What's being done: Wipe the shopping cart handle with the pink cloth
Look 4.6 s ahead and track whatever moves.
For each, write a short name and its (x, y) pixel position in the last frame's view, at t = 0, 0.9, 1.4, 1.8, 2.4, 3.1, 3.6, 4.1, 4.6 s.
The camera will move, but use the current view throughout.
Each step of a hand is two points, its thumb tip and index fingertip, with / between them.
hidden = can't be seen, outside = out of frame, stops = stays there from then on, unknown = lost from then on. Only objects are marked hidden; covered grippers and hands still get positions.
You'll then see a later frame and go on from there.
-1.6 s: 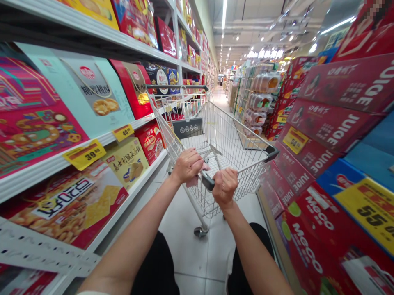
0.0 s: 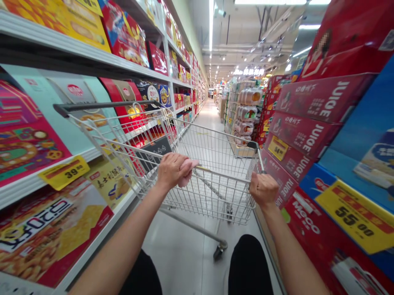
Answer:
metal wire shopping cart: (179, 168) (175, 169) (179, 165) (182, 167) (179, 166) (176, 167) (174, 168) (169, 171) (168, 170)
pink cloth: (187, 170) (206, 158) (218, 169) (239, 178) (211, 172) (229, 194) (233, 194) (231, 200) (229, 204)
left hand: (189, 163)/(188, 161) (207, 157)/(205, 149) (213, 176)/(221, 165) (247, 188)/(240, 175) (214, 175)/(211, 167) (231, 199)/(231, 194) (232, 200)/(238, 197) (232, 207)/(236, 203) (230, 206)/(235, 202)
right hand: (254, 174)/(254, 188) (255, 171)/(254, 186) (255, 170)/(254, 185) (254, 170)/(251, 183) (265, 172)/(247, 182) (255, 171)/(240, 184) (252, 173)/(236, 186) stops

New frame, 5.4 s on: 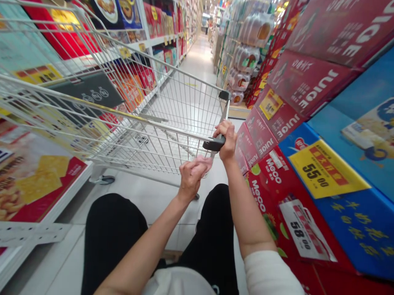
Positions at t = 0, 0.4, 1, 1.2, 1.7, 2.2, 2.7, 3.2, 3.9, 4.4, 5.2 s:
metal wire shopping cart: (140, 119) (143, 116) (145, 117) (144, 116) (144, 116) (135, 113) (124, 107) (117, 107) (124, 109) (126, 109) (127, 110)
pink cloth: (203, 165) (200, 169) (199, 170) (202, 166) (193, 155) (188, 155) (187, 148) (179, 143) (187, 139) (188, 142) (187, 150)
left hand: (202, 170)/(208, 166) (202, 174)/(205, 172) (199, 175)/(203, 172) (200, 170)/(204, 167) (193, 160)/(196, 158) (192, 160)/(196, 157) (188, 151)/(193, 149) (179, 151)/(184, 148) (188, 148)/(193, 145) (188, 150)/(193, 146) (185, 157)/(192, 155)
right hand: (235, 126)/(215, 141) (236, 124)/(216, 139) (234, 125)/(214, 137) (236, 125)/(211, 135) (232, 126)/(207, 128) (210, 117)/(206, 133) (186, 120)/(187, 126) (188, 119)/(192, 131) (189, 119)/(193, 128) (189, 120)/(195, 130) (189, 121)/(195, 132)

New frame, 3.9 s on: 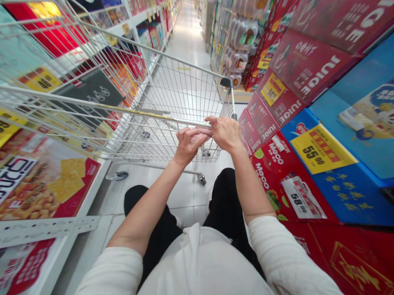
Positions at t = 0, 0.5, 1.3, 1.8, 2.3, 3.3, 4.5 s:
metal wire shopping cart: (145, 113) (147, 113) (148, 113) (147, 113) (147, 111) (144, 110) (138, 109)
pink cloth: (200, 134) (200, 136) (200, 144) (197, 152) (194, 155) (200, 152) (186, 153)
left hand: (202, 142)/(206, 139) (201, 143)/(206, 139) (199, 149)/(205, 148) (193, 156)/(202, 153) (195, 158)/(199, 156) (196, 157)/(204, 155) (186, 158)/(192, 155)
right hand: (205, 117)/(205, 123) (205, 118)/(207, 125) (206, 119)/(207, 126) (207, 119)/(208, 126) (207, 119)/(209, 128) (207, 119)/(209, 128) (209, 121)/(214, 132)

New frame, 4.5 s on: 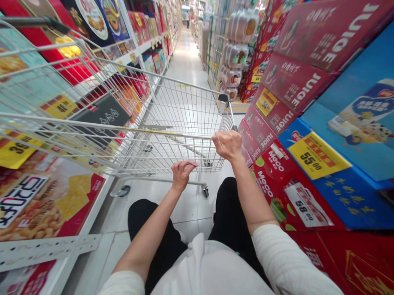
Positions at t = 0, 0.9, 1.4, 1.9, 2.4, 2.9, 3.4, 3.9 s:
metal wire shopping cart: (148, 128) (142, 130) (135, 130) (140, 129) (144, 130) (147, 130) (149, 130) (152, 130)
pink cloth: (190, 165) (182, 141) (162, 135) (184, 139) (182, 144) (185, 157) (188, 166) (187, 171)
left hand: (191, 170)/(196, 166) (181, 148)/(185, 144) (163, 145)/(168, 137) (183, 148)/(189, 143) (184, 152)/(186, 148) (186, 159)/(190, 156) (188, 168)/(193, 165) (187, 172)/(193, 170)
right hand: (210, 135)/(216, 144) (196, 125)/(179, 124) (187, 160)/(186, 150) (188, 169)/(187, 157) (196, 170)/(193, 159) (203, 172)/(198, 162) stops

